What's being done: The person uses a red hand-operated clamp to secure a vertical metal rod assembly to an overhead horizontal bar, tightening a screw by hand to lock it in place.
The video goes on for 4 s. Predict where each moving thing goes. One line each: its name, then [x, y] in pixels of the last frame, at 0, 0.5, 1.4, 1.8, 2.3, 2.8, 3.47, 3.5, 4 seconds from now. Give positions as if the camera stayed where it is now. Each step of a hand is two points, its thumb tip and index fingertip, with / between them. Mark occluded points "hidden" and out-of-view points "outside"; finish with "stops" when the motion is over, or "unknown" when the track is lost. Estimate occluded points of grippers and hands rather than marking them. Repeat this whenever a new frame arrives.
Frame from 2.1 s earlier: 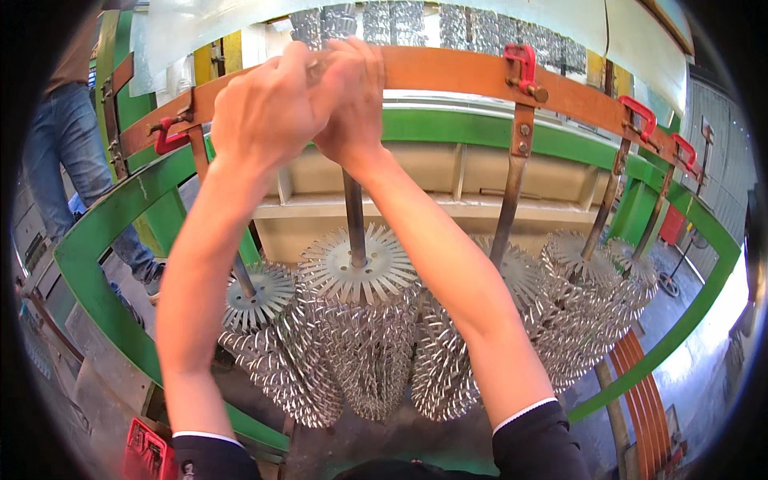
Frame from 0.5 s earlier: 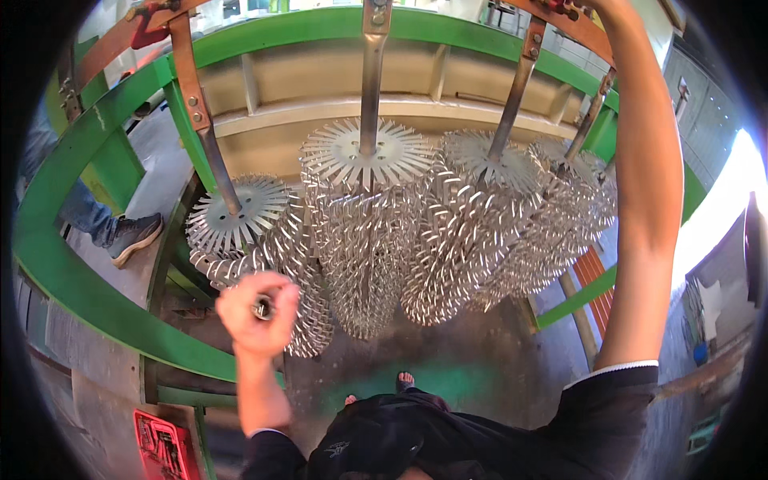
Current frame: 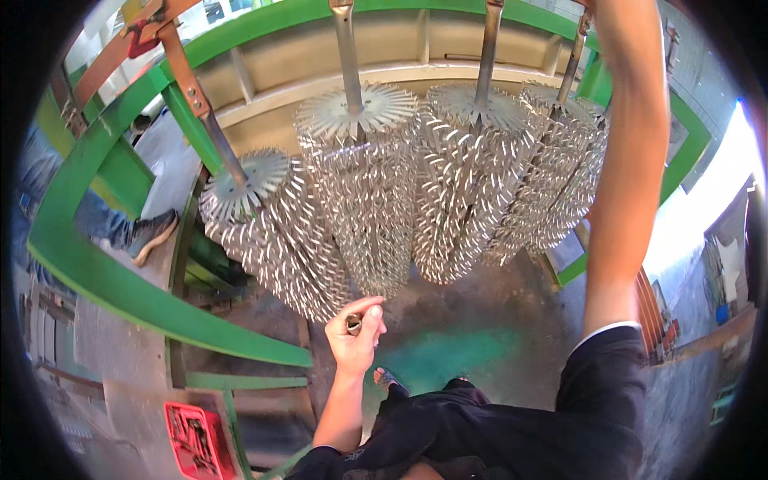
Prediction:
red C-clamp: [548, 168] [527, 330] [501, 271] [499, 205] outside outside outside stops
metal socket wrench: [354, 323] [488, 366] [479, 315] [479, 244] [453, 23] outside outside outside outside
left hand: [377, 311]/[378, 298] [510, 352]/[496, 339] [461, 285]/[473, 283] [465, 229]/[473, 233] [466, 5]/outside outside outside outside outside
right hand: outside [534, 341]/[530, 318] [505, 280]/[502, 250] [506, 213]/[498, 189] [537, 60]/[529, 47] outside outside outside outside

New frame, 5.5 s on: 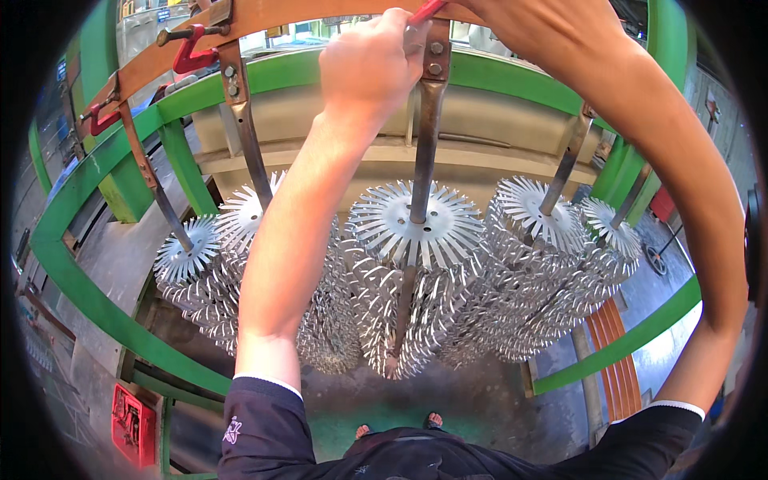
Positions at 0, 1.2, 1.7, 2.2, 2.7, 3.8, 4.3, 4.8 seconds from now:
red C-clamp: [427, 11] outside outside outside [410, 26] [385, 18] [444, 15] [444, 15]
metal socket wrench: hidden outside outside outside outside outside [337, 181] [403, 399]
left hand: [426, 29]/[415, 26] outside/[394, 13] outside outside outside outside [384, 195]/[348, 154] [426, 380]/[427, 368]
right hand: outside [389, 14]/outside [384, 17]/outside [378, 9]/outside [379, 14]/outside [358, 11]/outside [607, 25]/[616, 15] [691, 166]/[691, 135]

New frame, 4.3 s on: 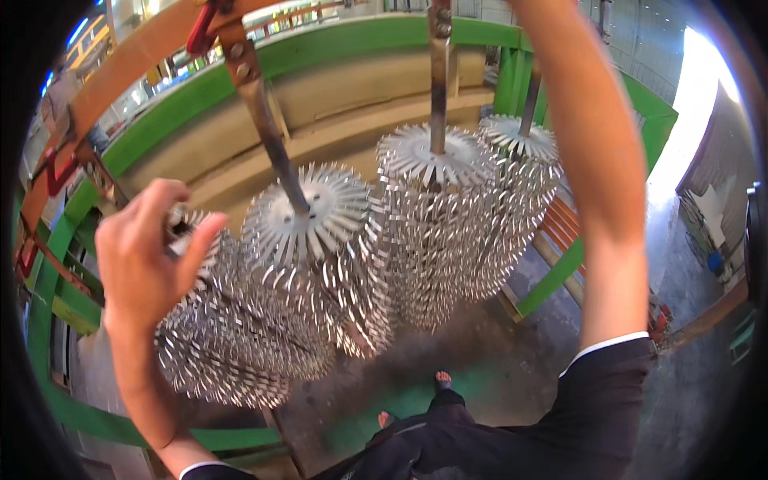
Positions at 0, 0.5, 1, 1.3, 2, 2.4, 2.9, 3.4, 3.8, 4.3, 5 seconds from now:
red C-clamp: hidden hidden [525, 343] [515, 348] [504, 309] [525, 265] [511, 181] [391, 8] [396, 3] [409, 11] outside
metal socket wrench: [179, 226] [363, 384] [480, 388] [474, 389] [459, 365] [501, 326] [488, 253] [391, 33] [394, 30] [393, 36] [408, 13]
left hand: [222, 216]/[179, 197] [377, 357]/[373, 345] [497, 371]/[487, 365] [490, 371]/[482, 372] [463, 343]/[468, 342] [468, 312]/[487, 313] [496, 208]/[484, 190] [401, 21]/[384, 17] [400, 19]/[387, 10] [392, 26]/[406, 3] [400, 8]/outside
right hand: outside [549, 29]/outside [523, 356]/[515, 329] [515, 360]/[505, 332] [505, 321]/[498, 302] [522, 286]/[513, 276] [503, 196]/[482, 144] [411, 12]/outside [400, 6]/outside [421, 6]/outside outside

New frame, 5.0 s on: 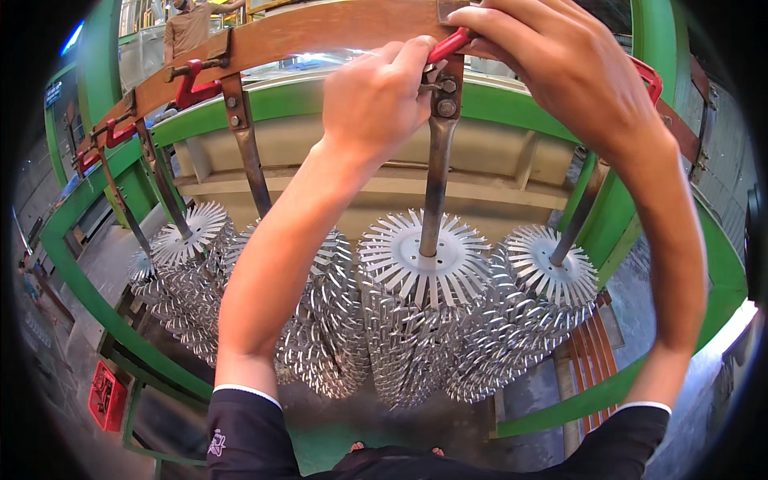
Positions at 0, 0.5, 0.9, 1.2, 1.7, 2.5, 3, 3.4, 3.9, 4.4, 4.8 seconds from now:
left hand: [421, 74]/[429, 46] [418, 75]/[423, 49] [420, 81]/[422, 53] [430, 73]/[426, 49] [420, 80]/[421, 50] [418, 79]/[416, 51] [418, 79]/[408, 68] [423, 77]/[412, 67] [435, 61]/[412, 67] [423, 84]/[410, 66] [431, 69]/[409, 62]
right hand: [491, 36]/[484, 8] [484, 34]/[502, 14] [473, 37]/[520, 28] [456, 37]/[517, 25] [454, 35]/[503, 19] [475, 37]/[500, 13] [487, 24]/outside [500, 24]/[497, 1] [463, 22]/[508, 10] [490, 18]/outside [476, 36]/[507, 37]

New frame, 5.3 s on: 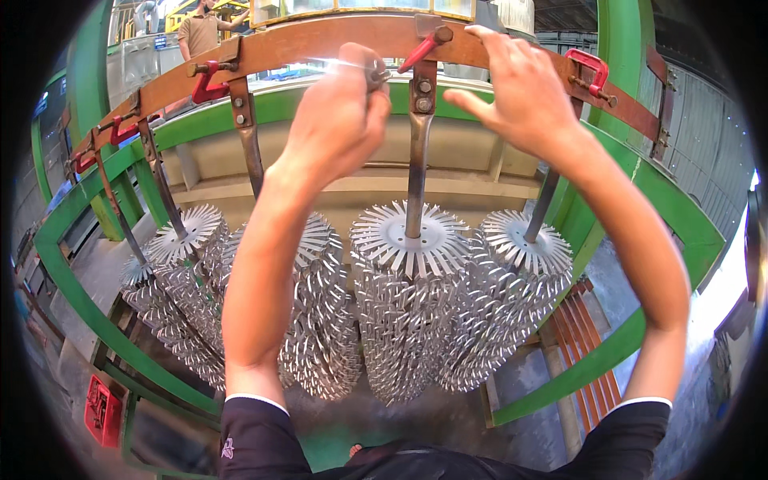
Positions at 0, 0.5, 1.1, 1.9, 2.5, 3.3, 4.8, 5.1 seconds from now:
red C-clamp: [422, 49] [441, 36] [440, 31] [431, 41] [429, 41] [426, 41] hidden hidden
metal socket wrench: [376, 76] [431, 42] [433, 34] [427, 36] [431, 31] [411, 48] [433, 31] [431, 34]
left hand: [393, 85]/[370, 70] [463, 55]/[413, 36] [466, 33]/[414, 44] [456, 50]/[412, 20] [445, 34]/[400, 42] [423, 63]/[422, 36] [450, 31]/[411, 23] [456, 31]/[419, 9]
right hand: [449, 88]/[472, 22] [383, 55]/[406, 32] [381, 60]/[400, 35] [387, 52]/[398, 27] [386, 52]/[405, 29] [383, 55]/[421, 18] [380, 52]/[401, 27] [379, 58]/[392, 33]

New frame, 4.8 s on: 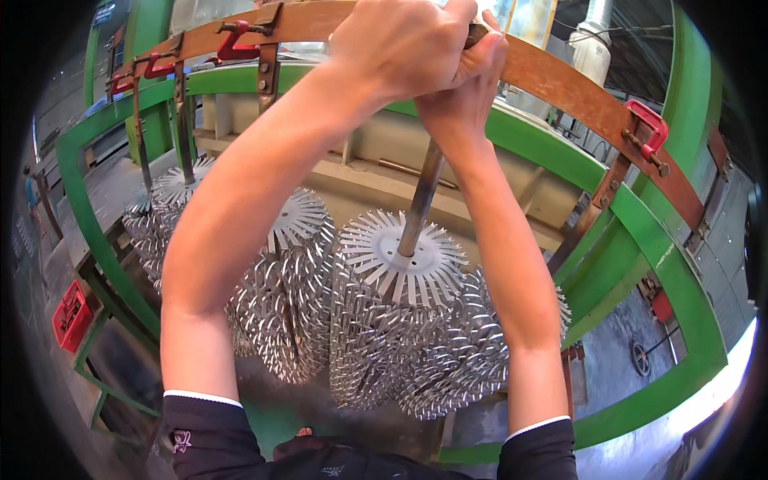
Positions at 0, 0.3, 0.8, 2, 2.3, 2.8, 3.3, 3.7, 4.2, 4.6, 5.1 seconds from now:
red C-clamp: hidden hidden [472, 41] [436, 71] [437, 71] [437, 71] [438, 71] [468, 55] hidden hidden hidden
red C-clamp: [647, 130] [647, 130] [647, 130] [647, 130] [647, 130] [647, 130] [647, 130] [647, 130] [543, 339] [433, 437] outside
metal socket wrench: [475, 34] [470, 35] [456, 37] [474, 39] [480, 36] [479, 34] [394, 167] [326, 290] [282, 380] [344, 479] outside
left hand: [494, 37]/[454, 20] [498, 37]/[463, 6] [474, 61]/[466, 27] [481, 46]/[463, 15] [494, 57]/[473, 17] [484, 43]/[451, 27] [472, 47]/[460, 24] [476, 70]/[458, 16] [315, 372]/[310, 361] [365, 474]/[365, 450] outside
right hand: [417, 47]/[445, 24] [416, 54]/[434, 29] [423, 49]/[453, 17] [414, 62]/[449, 31] [424, 67]/[441, 49] [419, 40]/[446, 18] [425, 61]/[461, 33] [458, 60]/[484, 22] [643, 116]/[647, 122] [434, 441]/[440, 419] outside

